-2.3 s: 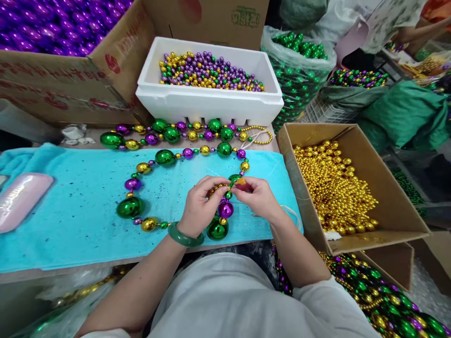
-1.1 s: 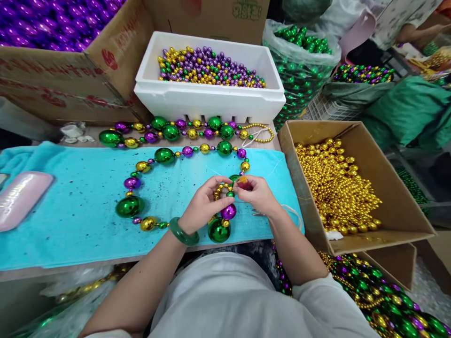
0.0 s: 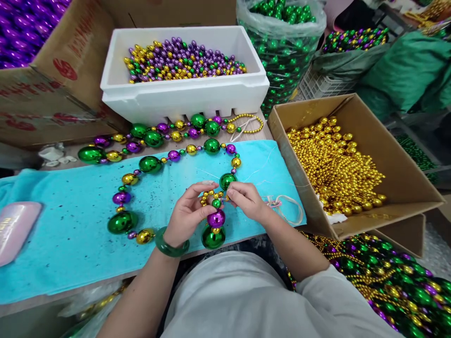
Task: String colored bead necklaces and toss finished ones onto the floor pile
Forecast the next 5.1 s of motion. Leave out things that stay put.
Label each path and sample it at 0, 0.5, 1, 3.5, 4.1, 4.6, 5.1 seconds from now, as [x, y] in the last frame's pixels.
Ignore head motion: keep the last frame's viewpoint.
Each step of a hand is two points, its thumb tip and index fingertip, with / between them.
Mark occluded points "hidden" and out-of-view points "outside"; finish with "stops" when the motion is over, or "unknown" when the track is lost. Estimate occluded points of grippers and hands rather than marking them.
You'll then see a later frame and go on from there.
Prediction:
green, purple and gold bead necklace: [176, 192] [177, 192] [176, 192] hidden [392, 325] hidden hidden
right hand: [226, 190]/[236, 203] [224, 191]/[234, 201] [230, 180]/[233, 191] unknown

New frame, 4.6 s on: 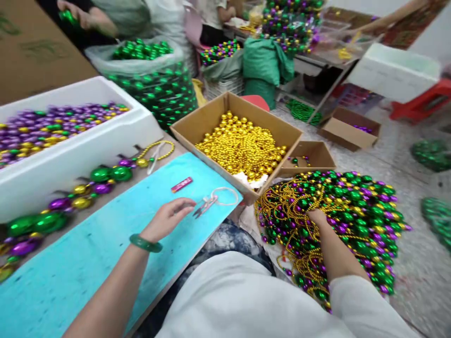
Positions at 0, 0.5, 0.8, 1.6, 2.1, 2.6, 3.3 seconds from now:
long beading needle: hidden hidden hidden [182, 209] [93, 218] [105, 222] [108, 224]
thin clear string: hidden hidden [138, 217] [139, 164] [107, 197] [74, 221] [80, 221]
left hand: [195, 209]/[197, 206] [137, 240]/[142, 237] [112, 249]/[121, 245] [167, 223]/[174, 220] [115, 222]/[124, 216] [122, 235]/[129, 224] [121, 235]/[130, 225]
right hand: [310, 207]/[308, 211] [190, 185]/[186, 186] [132, 216]/[135, 215] [130, 163]/[138, 161] [102, 201]/[118, 198] [72, 219]/[81, 220] [77, 220]/[86, 221]

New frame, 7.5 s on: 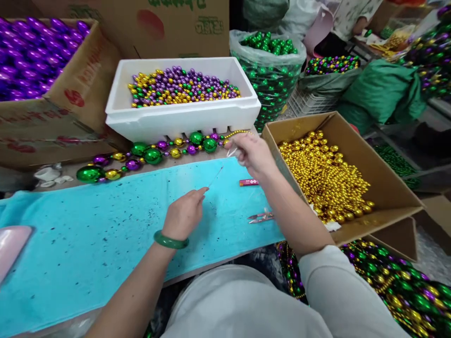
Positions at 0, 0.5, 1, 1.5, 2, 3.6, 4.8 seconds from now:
long beading needle: [214, 179] [197, 185] hidden hidden hidden [195, 194] [195, 194]
thin clear string: [228, 153] [355, 110] [250, 180] hidden hidden hidden hidden
handful of large gold beads: hidden hidden hidden hidden [341, 209] [190, 164] [147, 184]
left hand: [201, 197]/[207, 188] [187, 194]/[194, 190] unknown
right hand: [236, 135]/[235, 141] [422, 75]/[394, 89] [339, 180]/[333, 178] unknown

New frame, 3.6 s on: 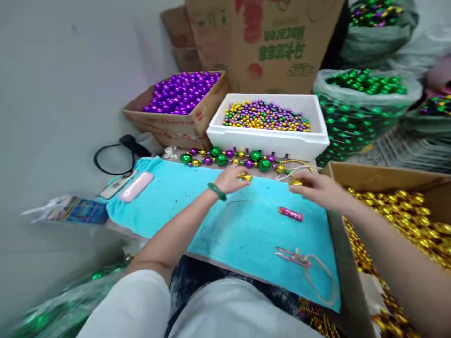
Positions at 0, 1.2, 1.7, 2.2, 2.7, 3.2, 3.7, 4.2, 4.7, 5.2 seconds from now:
handful of large gold beads: [245, 177] [210, 178] stops
handful of large green beads: hidden hidden outside outside outside outside [161, 189] [174, 178] [168, 180] [168, 180]
left hand: [252, 185]/[250, 176] [50, 337]/outside outside outside outside outside [165, 201]/[164, 188] [181, 190]/[175, 168] [148, 142]/[150, 138] [184, 120]/[190, 110]

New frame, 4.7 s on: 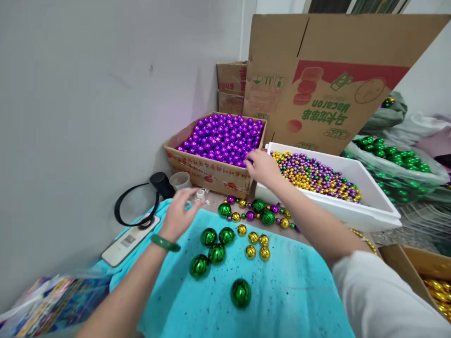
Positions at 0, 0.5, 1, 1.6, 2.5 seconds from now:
handful of large purple beads: hidden [230, 160] [229, 161] [233, 144] [245, 253]
left hand: [203, 201]/[201, 191] [228, 164]/[231, 153] [226, 166]/[232, 164] [223, 132]/[219, 117] [232, 257]/[227, 232]
right hand: [243, 167]/[244, 166] [236, 173]/[233, 171] [233, 171]/[229, 168] [233, 141]/[230, 146] [254, 232]/[247, 240]

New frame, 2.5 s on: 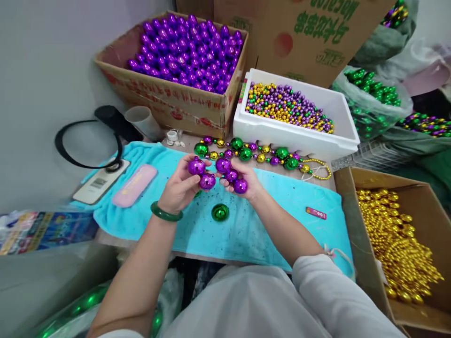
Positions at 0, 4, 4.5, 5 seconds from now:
handful of large purple beads: [218, 175] [223, 190] stops
handful of small gold beads: hidden hidden [277, 118] [279, 108]
left hand: [202, 175]/[198, 157] [231, 212]/[230, 206] unknown
right hand: [227, 158]/[220, 166] [278, 106]/[279, 106] [268, 116]/[271, 117] [277, 109]/[275, 109]

